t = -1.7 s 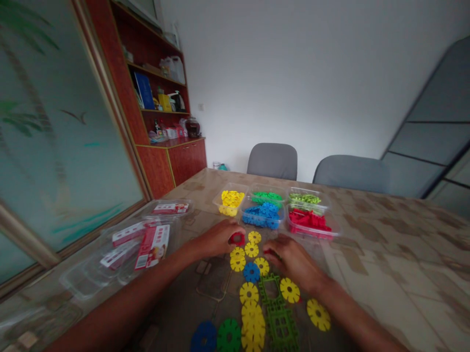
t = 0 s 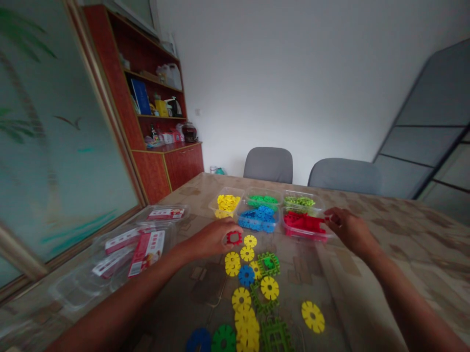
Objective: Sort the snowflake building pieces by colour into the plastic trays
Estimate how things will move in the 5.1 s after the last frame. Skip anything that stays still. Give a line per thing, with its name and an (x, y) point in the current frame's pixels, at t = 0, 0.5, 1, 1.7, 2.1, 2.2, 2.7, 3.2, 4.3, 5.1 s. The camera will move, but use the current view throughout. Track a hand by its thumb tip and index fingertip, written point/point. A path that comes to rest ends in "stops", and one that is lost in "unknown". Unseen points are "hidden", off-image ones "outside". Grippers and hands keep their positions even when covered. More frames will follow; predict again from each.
red ring piece: (234, 238) (275, 225) hidden hidden hidden hidden hidden hidden hidden hidden
yellow snowflake disc: (313, 316) (313, 316) (313, 316) (314, 318) (306, 319) (300, 332) (299, 331) (296, 327) (250, 288) hidden
yellow snowflake disc: (233, 266) (233, 266) (233, 266) (231, 266) (229, 268) (226, 267) (233, 295) (232, 288) (238, 280) (225, 200)
yellow snowflake disc: (269, 287) (269, 287) (269, 287) (269, 287) (269, 287) (269, 287) (269, 287) (269, 287) (247, 288) hidden
yellow snowflake disc: (242, 299) (242, 299) (242, 299) (242, 299) (242, 299) (242, 299) (241, 302) (238, 298) (241, 295) (225, 200)
left hand: (234, 246)/(244, 237) (277, 231)/(285, 219) (267, 227)/(274, 226) (232, 275)/(236, 260) (229, 277)/(233, 265) (229, 276)/(228, 269) (239, 317)/(249, 293) (235, 313)/(241, 287) (244, 292)/(243, 286) (230, 190)/(229, 185)
right hand: (331, 221)/(326, 218) (331, 218)/(326, 217) (324, 224)/(321, 228) (332, 324)/(315, 303) (318, 319)/(311, 307) (311, 314)/(305, 307) (311, 333)/(300, 320) (301, 320)/(286, 313) (249, 287)/(260, 293) (261, 264)/(260, 269)

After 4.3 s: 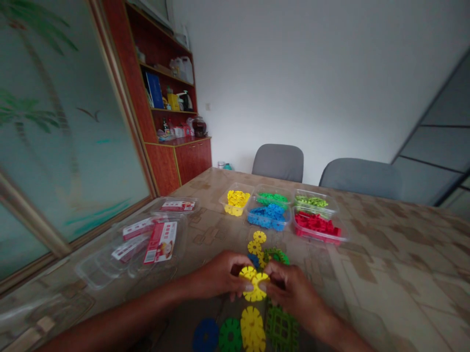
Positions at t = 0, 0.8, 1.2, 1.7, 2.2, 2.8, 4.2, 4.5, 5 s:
yellow snowflake disc: (248, 276) (236, 195) hidden hidden hidden hidden hidden hidden hidden
yellow snowflake disc: (251, 290) (236, 195) hidden hidden hidden hidden hidden hidden hidden
small yellow snowflake disc: (254, 247) (254, 247) (254, 247) (250, 251) (247, 253) (243, 257) (243, 257) (243, 257) hidden
lime round frame piece: (278, 259) (278, 259) (278, 259) (298, 276) (297, 276) hidden (278, 340) (283, 296) (328, 193)
lime square frame piece: (271, 292) (271, 292) (271, 292) (271, 292) (271, 292) (266, 288) (280, 340) (283, 295) (328, 193)
lime window grid piece: (282, 329) (282, 329) (282, 329) (282, 329) (282, 329) (282, 329) (278, 342) (282, 298) (328, 193)
left hand: (255, 288)/(253, 281) (242, 185)/(241, 181) (244, 216)/(246, 215) (253, 253)/(261, 250) (264, 310)/(272, 277) (251, 271)/(256, 265) (249, 272)/(253, 269) (245, 271)/(252, 266) (250, 274)/(257, 266)
right hand: (260, 283)/(271, 290) (272, 262)/(270, 267) (277, 256)/(272, 257) (290, 257)/(289, 266) (303, 288)/(294, 273) (270, 302)/(265, 278) outside/(264, 321) (294, 310)/(273, 283) (325, 199)/(322, 192)

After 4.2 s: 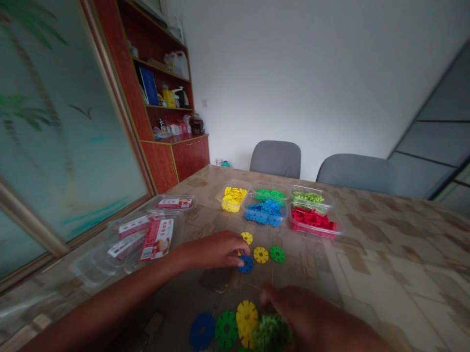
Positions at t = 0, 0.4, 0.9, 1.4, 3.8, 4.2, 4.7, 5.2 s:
lime round frame piece: (272, 330) (278, 288) (324, 188) hidden hidden hidden hidden hidden
lime square frame piece: (272, 330) (277, 288) (324, 188) hidden hidden hidden hidden hidden
lime window grid piece: (272, 332) (276, 291) (324, 188) hidden hidden hidden hidden hidden
left hand: (244, 267)/(249, 263) (241, 266)/(248, 261) (246, 268)/(253, 261) (244, 268)/(253, 260) (246, 266)/(252, 261) (246, 267)/(252, 260) (246, 266)/(254, 260) (230, 255)/(241, 242)
right hand: outside/(260, 313) (288, 302)/(268, 277) (321, 194)/(318, 187) (316, 192)/(318, 194) (305, 195)/(307, 199) (313, 195)/(311, 201) (320, 194)/(315, 196) (315, 220)/(308, 221)

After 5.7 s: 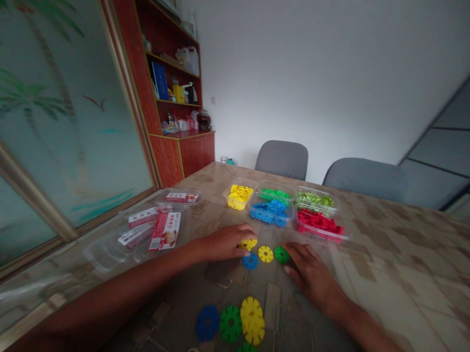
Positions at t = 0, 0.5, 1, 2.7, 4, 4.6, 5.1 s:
small yellow snowflake disc: (248, 244) (244, 249) (250, 254) hidden hidden hidden hidden
stack of large yellow snowflake discs: (252, 320) (252, 320) (252, 320) (255, 313) (275, 309) hidden hidden
left hand: (250, 256)/(262, 242) (244, 257)/(249, 245) (252, 259)/(257, 252) (243, 179)/(243, 174) (236, 247)/(245, 251) (231, 244)/(242, 248) (237, 247)/(244, 248)
right hand: (288, 265)/(280, 247) (286, 261)/(280, 251) (288, 259)/(282, 254) (254, 314)/(249, 319) (269, 319)/(267, 308) (242, 180)/(242, 176) unknown

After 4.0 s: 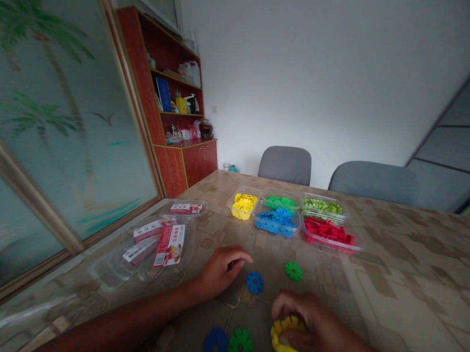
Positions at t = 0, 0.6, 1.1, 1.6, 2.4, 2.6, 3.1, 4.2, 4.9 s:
small blue snowflake disc: (255, 283) (255, 283) (255, 283) (255, 283) (255, 282) (251, 282) (216, 341) (266, 301) hidden
large blue snowflake disc: (216, 340) (216, 340) (216, 340) (216, 340) (216, 340) (216, 340) (210, 351) (266, 301) hidden
blue snowflake disc: hidden hidden hidden hidden (284, 297) (284, 297) (285, 293) (267, 301) hidden
large green snowflake disc: (240, 341) (240, 341) (240, 341) (240, 341) (240, 341) (240, 341) (240, 341) (240, 341) (241, 326)
left hand: (243, 261)/(252, 265) (238, 258)/(249, 262) (244, 261)/(251, 262) (248, 263)/(255, 264) (256, 294)/(264, 275) (253, 296)/(253, 277) outside/(225, 338) (261, 306)/(257, 292) outside/(263, 313)
right hand: (282, 344)/(279, 331) (246, 190)/(246, 186) unknown

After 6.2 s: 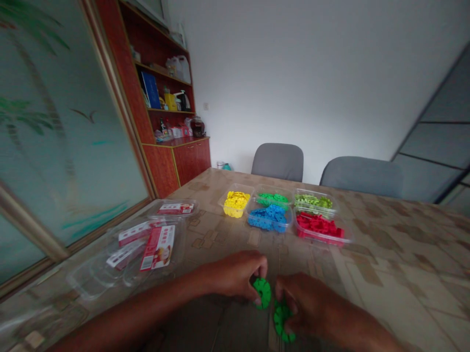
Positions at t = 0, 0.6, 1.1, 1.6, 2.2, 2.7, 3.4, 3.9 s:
large green snowflake disc: (261, 291) (271, 294) (269, 278) (290, 204) hidden hidden hidden hidden
small green snowflake disc: (283, 317) (278, 291) (268, 277) (288, 202) hidden hidden hidden hidden
green snowflake disc: (263, 293) (271, 294) (269, 280) (291, 204) hidden hidden hidden hidden
green snowflake disc: (284, 326) (278, 293) (269, 280) (291, 204) hidden hidden hidden hidden
left hand: (256, 307)/(260, 282) (267, 310)/(262, 285) (267, 295)/(263, 271) (266, 263)/(266, 265) (264, 272)/(270, 266) (264, 271)/(272, 265) (263, 273)/(271, 275) (251, 314)/(268, 302)
right hand: (296, 332)/(283, 312) (283, 304)/(282, 290) (270, 278)/(275, 277) (294, 203)/(296, 201) (289, 235)/(285, 237) (283, 253)/(281, 261) (285, 253)/(282, 259) (286, 255)/(283, 259)

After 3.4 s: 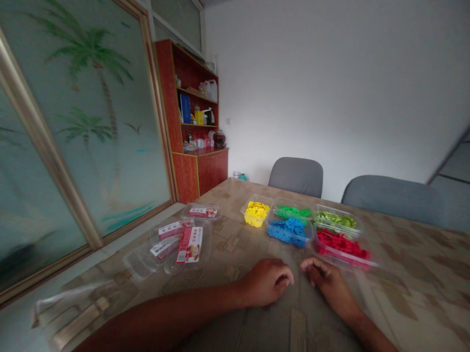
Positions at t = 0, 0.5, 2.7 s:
left hand: (284, 282)/(291, 287) (273, 318)/(290, 310) (205, 230)/(210, 226)
right hand: (306, 266)/(303, 272) (307, 268)/(304, 272) (378, 263)/(377, 262)

